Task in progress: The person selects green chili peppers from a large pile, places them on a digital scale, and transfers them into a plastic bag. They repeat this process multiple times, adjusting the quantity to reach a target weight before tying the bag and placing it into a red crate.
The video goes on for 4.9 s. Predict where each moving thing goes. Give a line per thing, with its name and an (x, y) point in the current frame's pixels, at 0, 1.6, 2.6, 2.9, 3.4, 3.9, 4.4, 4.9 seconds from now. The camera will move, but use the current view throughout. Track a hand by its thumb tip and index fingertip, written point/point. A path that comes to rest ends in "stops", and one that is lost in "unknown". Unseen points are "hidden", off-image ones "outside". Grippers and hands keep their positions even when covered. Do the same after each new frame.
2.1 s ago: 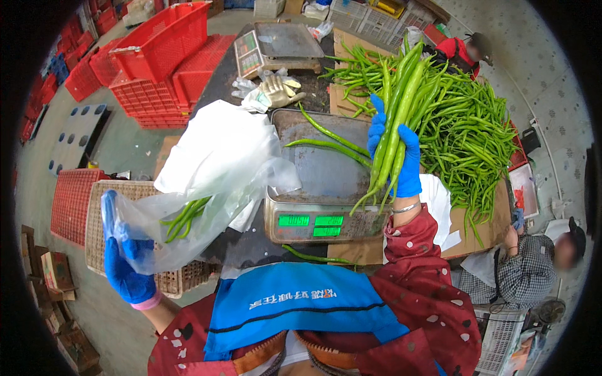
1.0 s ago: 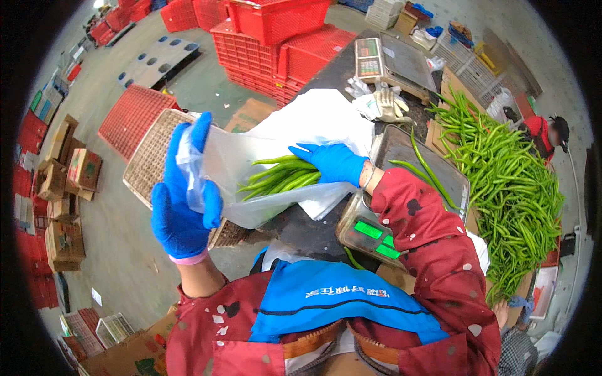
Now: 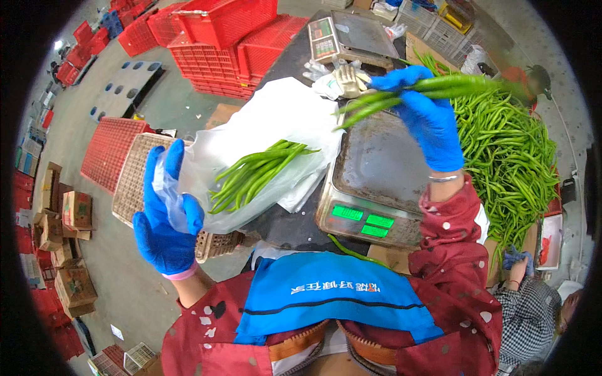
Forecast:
clear plastic bag: (243, 177) (449, 144) (445, 161) (471, 161) (457, 177) (433, 177) (441, 161) (435, 159)
right hand: (400, 99)/(391, 89) (566, 97)/(566, 98) (524, 101)/(517, 100) (567, 97)/(559, 84) (479, 88)/(486, 47) (451, 113)/(439, 87) (462, 109)/(450, 98) (476, 116)/(467, 110)

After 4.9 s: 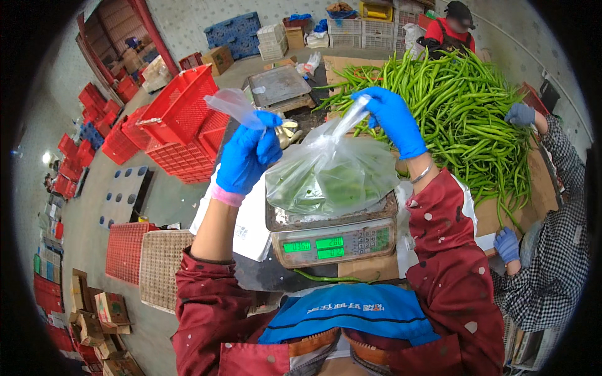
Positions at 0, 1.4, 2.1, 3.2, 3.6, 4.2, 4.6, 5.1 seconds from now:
clear plastic bag: (329, 172) (325, 142) (340, 170) (341, 154) (349, 149) (361, 167) (355, 167) (359, 170)
left hand: (258, 129)/(275, 126) (283, 94)/(296, 93) (242, 171)/(245, 162) (256, 85)/(265, 55) (288, 83)/(286, 45) (383, 117)/(388, 123) (369, 113)/(372, 124) (373, 151)/(387, 134)
right hand: (366, 104)/(358, 104) (378, 146)/(372, 125) (441, 170)/(435, 145) (460, 106)/(448, 93) (411, 123)/(408, 96) (372, 113)/(360, 91) (386, 130)/(384, 124) (397, 114)/(383, 110)

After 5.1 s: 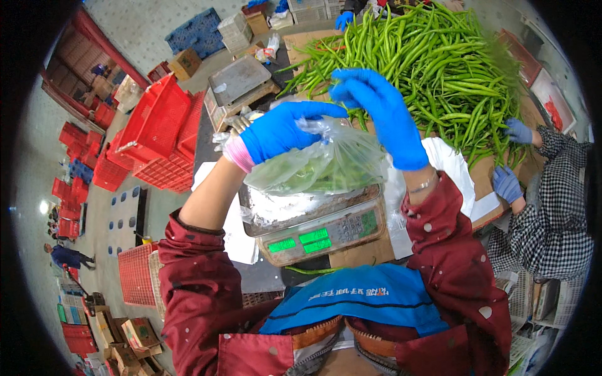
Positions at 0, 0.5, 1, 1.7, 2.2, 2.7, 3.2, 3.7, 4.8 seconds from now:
clear plastic bag: (320, 162) (325, 161) (329, 163) (326, 164) (327, 165) (325, 173) (330, 171) (330, 171) (334, 156)
left hand: (331, 137)/(346, 113) (317, 135)/(339, 122) (328, 128)/(336, 101) (305, 122)/(319, 132) (323, 119)/(327, 103) (318, 129)/(327, 127) (319, 135)/(339, 108) (318, 134)/(317, 128) (293, 140)/(283, 129)
right hand: (351, 89)/(335, 87) (337, 92)/(319, 81) (330, 111)/(317, 113) (338, 106)/(337, 106) (335, 109)/(324, 94) (330, 143)/(329, 131) (336, 132)/(322, 121) (331, 131)/(320, 121) (348, 97)/(336, 86)

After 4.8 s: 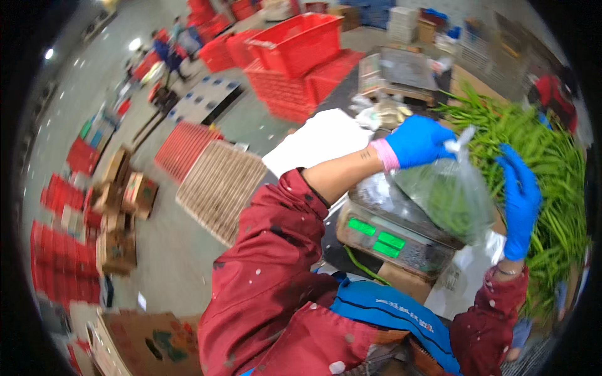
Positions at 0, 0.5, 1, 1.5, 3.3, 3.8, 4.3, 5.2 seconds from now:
clear plastic bag: (447, 193) (222, 162) (241, 184) (326, 165) (326, 165) (326, 165) (326, 165) hidden
left hand: (453, 159)/(449, 145) (203, 137)/(202, 137) (208, 156)/(218, 152) (222, 241)/(229, 237) (124, 206)/(123, 208) (144, 161)/(144, 163) (165, 132)/(165, 135) (233, 51)/(233, 54)
right hand: (509, 167)/(506, 152) (449, 221)/(445, 211) (324, 250)/(317, 244) (253, 260)/(248, 257) (143, 166)/(146, 167) (158, 137)/(161, 138) (173, 104)/(176, 104) (235, 56)/(238, 58)

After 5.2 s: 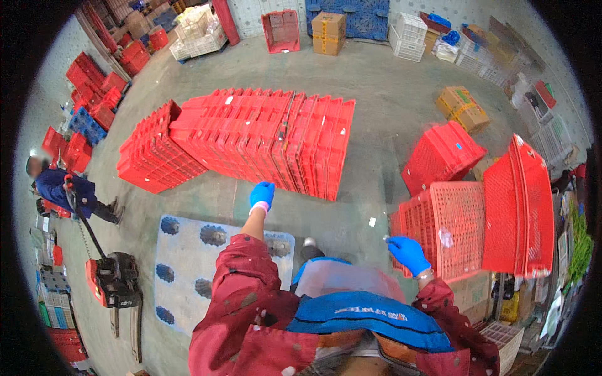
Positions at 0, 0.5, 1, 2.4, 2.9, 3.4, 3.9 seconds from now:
red plastic crate: (336, 149) (336, 149) (336, 149) (336, 149) (347, 138) (350, 134) (352, 152)
long screwdriver: hidden (288, 123) (352, 142) (321, 126) (317, 125) (313, 124) (276, 116)
long screwdriver: hidden hidden (356, 171) (293, 124) (330, 135) (287, 139) hidden
left hand: (273, 185)/(270, 189) (289, 139)/(280, 140) (359, 160)/(356, 164) (319, 131)/(326, 138) (343, 137)/(344, 145) (310, 132)/(309, 136) (273, 133)/(268, 122)
right hand: (390, 249)/(389, 246) (362, 218)/(363, 222) (351, 157)/(350, 160) (298, 115)/(296, 119) (328, 123)/(322, 130) (286, 135)/(281, 140) (362, 151)/(364, 153)

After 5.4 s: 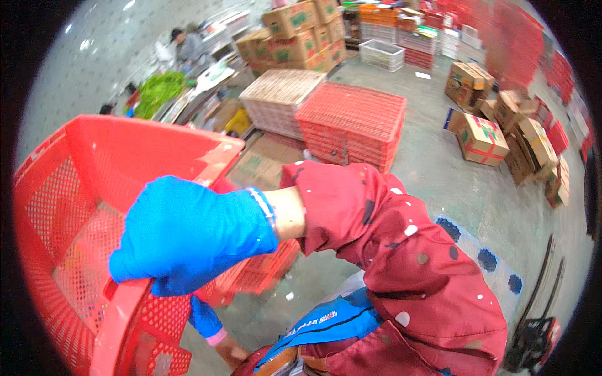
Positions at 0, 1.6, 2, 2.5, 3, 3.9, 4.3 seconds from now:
red plastic crate: (108, 240) (344, 59) (333, 58) (292, 54) (274, 71) (267, 89) (253, 60)
left hand: (195, 301)/(191, 293) (361, 106)/(361, 103) (348, 75)/(343, 80) (301, 68)/(298, 73) (290, 64)/(287, 70) (294, 65)/(293, 62) (220, 77)/(211, 78)
right hand: (161, 287)/(150, 269) (373, 63)/(371, 64) (351, 50)/(350, 50) (315, 47)/(308, 45) (290, 50)/(288, 52) (249, 55)/(247, 56) (231, 58)/(230, 61)

